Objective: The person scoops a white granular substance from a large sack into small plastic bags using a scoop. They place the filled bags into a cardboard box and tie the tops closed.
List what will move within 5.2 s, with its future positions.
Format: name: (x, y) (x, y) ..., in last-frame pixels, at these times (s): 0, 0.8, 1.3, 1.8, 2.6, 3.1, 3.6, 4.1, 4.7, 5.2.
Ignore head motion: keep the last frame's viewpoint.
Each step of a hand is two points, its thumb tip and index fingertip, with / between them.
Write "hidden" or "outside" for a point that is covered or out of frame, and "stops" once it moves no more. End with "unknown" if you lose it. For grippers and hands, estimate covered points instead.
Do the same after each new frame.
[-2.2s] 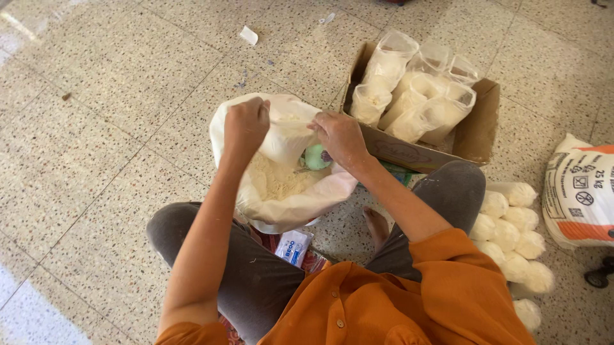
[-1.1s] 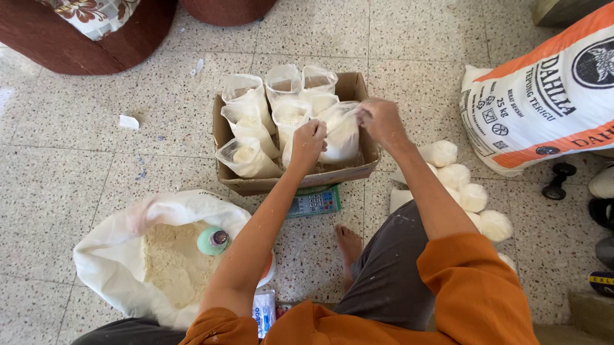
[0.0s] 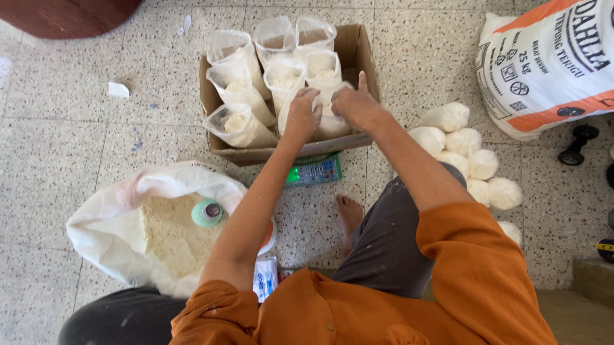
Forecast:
blue-printed packet of plastic bags: (265, 278) (265, 278) (265, 278) (262, 292) (276, 243) (256, 221) (265, 226) (264, 270) (261, 287) (243, 332)
left hand: (319, 105)/(318, 90) (145, 209)/(147, 194) (155, 238)/(153, 227) (163, 253)/(158, 240) (210, 266)/(199, 229) (218, 254)/(224, 241) (241, 264)/(232, 252) (209, 256)/(222, 252) (207, 250)/(224, 257) outside/(221, 337)
right hand: (349, 116)/(346, 120) (280, 138)/(275, 136) (282, 229)/(280, 231) (254, 274)/(250, 260) (287, 242)/(298, 235) (240, 247)/(240, 198) (234, 244)/(240, 206) (225, 252)/(231, 248) (216, 288)/(234, 276) (237, 341)/(251, 323)

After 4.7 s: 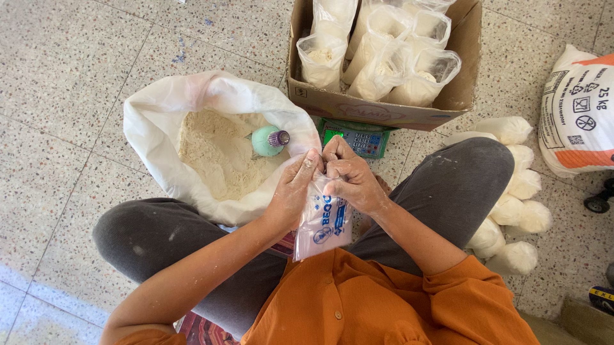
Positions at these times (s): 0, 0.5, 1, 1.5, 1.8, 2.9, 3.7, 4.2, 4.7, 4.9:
blue-printed packet of plastic bags: (324, 217) (303, 251) (344, 250) (344, 231) (340, 244) (342, 233) (312, 239) (302, 237) (336, 220) (346, 216)
clear plastic bag: hidden hidden hidden hidden hidden (358, 177) (376, 163) (368, 169) (421, 150) (437, 156)
left hand: (310, 155)/(323, 167) (327, 233)/(325, 232) (310, 260)/(314, 246) (305, 222)/(307, 230) (316, 210)/(313, 200) (342, 229)/(328, 188) (313, 231)/(320, 174) (303, 224)/(319, 177) (324, 211)/(329, 181) (332, 210)/(335, 185)
right hand: (324, 188)/(335, 186) (340, 240)/(347, 232) (383, 246)/(384, 240) (367, 213)/(380, 210) (349, 218)/(345, 195) (368, 163)/(371, 163) (423, 110)/(431, 109) (403, 149)/(398, 138) (464, 101)/(469, 95) (499, 89)/(499, 85)

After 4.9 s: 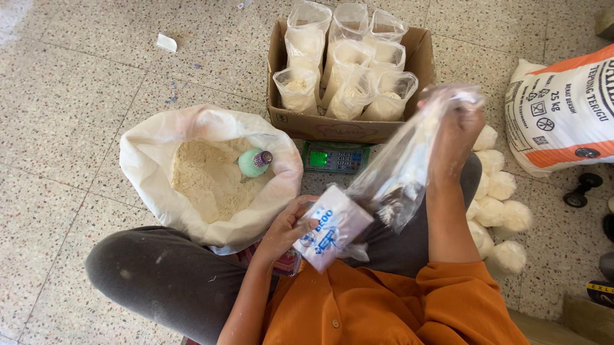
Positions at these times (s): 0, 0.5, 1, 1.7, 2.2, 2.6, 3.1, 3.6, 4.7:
blue-printed packet of plastic bags: (332, 228) (314, 235) (306, 234) stops
clear plastic bag: (408, 163) (365, 143) (323, 178) (280, 180) (256, 167) (273, 161) (279, 160) (301, 131) (283, 145)
clear plastic bag: hidden hidden hidden (316, 193) (310, 138) (307, 183) (311, 196) hidden hidden
left hand: (317, 224)/(318, 200) (313, 220)/(315, 210) (308, 155)/(308, 134) (266, 154)/(263, 155) (255, 145)/(251, 148) (267, 140)/(268, 147) (240, 134)/(234, 134) (314, 174)/(299, 154) (296, 169)/(307, 158)
right hand: (451, 99)/(450, 95) (386, 97)/(395, 97) (315, 149)/(322, 143) (290, 144)/(287, 131) (338, 78)/(349, 88) (270, 154)/(278, 150) (295, 124)/(294, 111) (306, 112)/(304, 106) (283, 158)/(277, 123)

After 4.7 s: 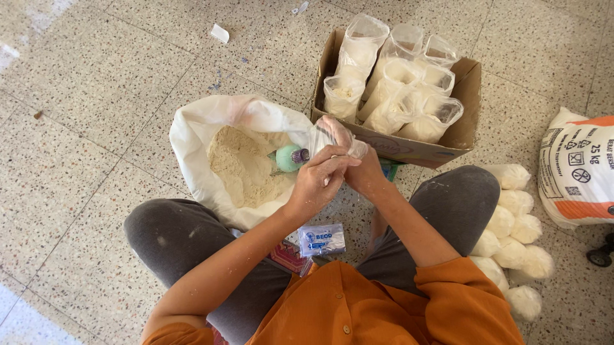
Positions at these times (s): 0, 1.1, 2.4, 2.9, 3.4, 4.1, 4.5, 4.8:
mint green bottle scoop: (291, 158) (288, 149) (268, 167) (281, 162) (297, 155) (269, 136) (279, 122) (308, 132)
clear plastic bag: (333, 144) (237, 87) (233, 112) (232, 120) (235, 126) (264, 140) (250, 134) (241, 132)
clear plastic bag: hidden (363, 139) (354, 152) (370, 161) (394, 175) (342, 105) (390, 99) (356, 161)
left hand: (341, 169)/(356, 160) (212, 78)/(226, 57) (216, 113)/(220, 84) (218, 115)/(222, 92) (225, 120)/(224, 99) (257, 124)/(270, 112) (235, 128)/(253, 114) (224, 127)/(238, 111)
right hand: (327, 157)/(330, 122) (294, 167)/(289, 141) (271, 173)/(271, 150) (236, 169)/(242, 145) (308, 179)/(310, 143) (285, 151)/(275, 123) (301, 149)/(296, 104) (329, 159)/(327, 120)

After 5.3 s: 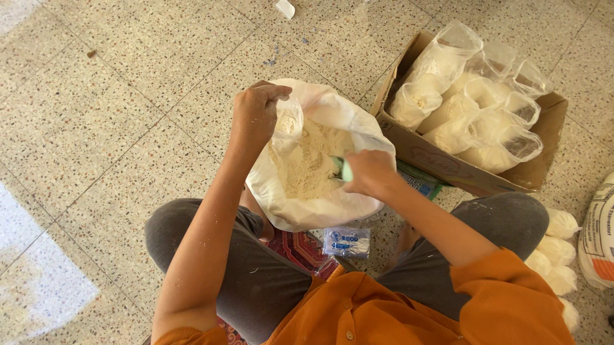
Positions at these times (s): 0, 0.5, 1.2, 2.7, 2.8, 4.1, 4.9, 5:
mint green bottle scoop: (344, 170) (335, 159) (323, 145) (358, 132) (346, 146) (307, 139) (343, 157) (331, 155)
clear plastic bag: (287, 125) (284, 132) (294, 156) (300, 145) (297, 146) (290, 161) (299, 152) (308, 156)
left hand: (269, 100)/(287, 89) (272, 110)/(287, 98) (296, 135)/(302, 136) (282, 147)/(300, 126) (279, 151)/(296, 130) (281, 173)/(285, 139) (304, 168)/(307, 129) (305, 168)/(312, 131)
right hand: (346, 190)/(351, 162) (277, 157)/(290, 134) (310, 159)/(323, 129) (369, 159)/(372, 120) (348, 169)/(357, 132) (301, 151)/(315, 135) (346, 175)/(348, 144) (334, 174)/(335, 143)

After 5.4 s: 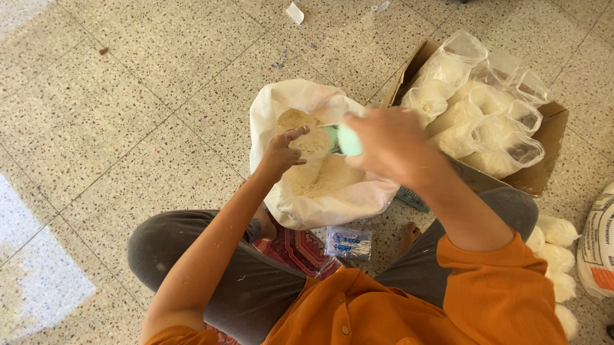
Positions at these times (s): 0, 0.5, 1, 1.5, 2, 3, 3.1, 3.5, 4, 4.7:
mint green bottle scoop: (345, 140) (331, 155) (310, 140) (313, 142) (363, 152) (327, 164) (320, 167) (358, 153) (325, 168) (325, 168)
clear plastic bag: (309, 158) (297, 174) (300, 175) (301, 172) (304, 161) (303, 169) (302, 170) (293, 159) (295, 163) (308, 128)
left hand: (298, 155)/(308, 128) (281, 180)/(297, 151) (285, 187)/(303, 156) (288, 185)/(301, 150) (296, 168)/(303, 140) (296, 174)/(302, 140) (297, 174)/(303, 140) (283, 166)/(287, 134) (287, 151)/(291, 130) (291, 92)/(288, 99)
right hand: (355, 161)/(353, 128) (328, 170)/(337, 144) (302, 145)/(311, 127) (309, 152)/(318, 135) (373, 165)/(379, 137) (332, 184)/(333, 150) (324, 185)/(326, 150) (368, 167)/(369, 140) (289, 182)/(288, 175) (337, 137)/(335, 136)

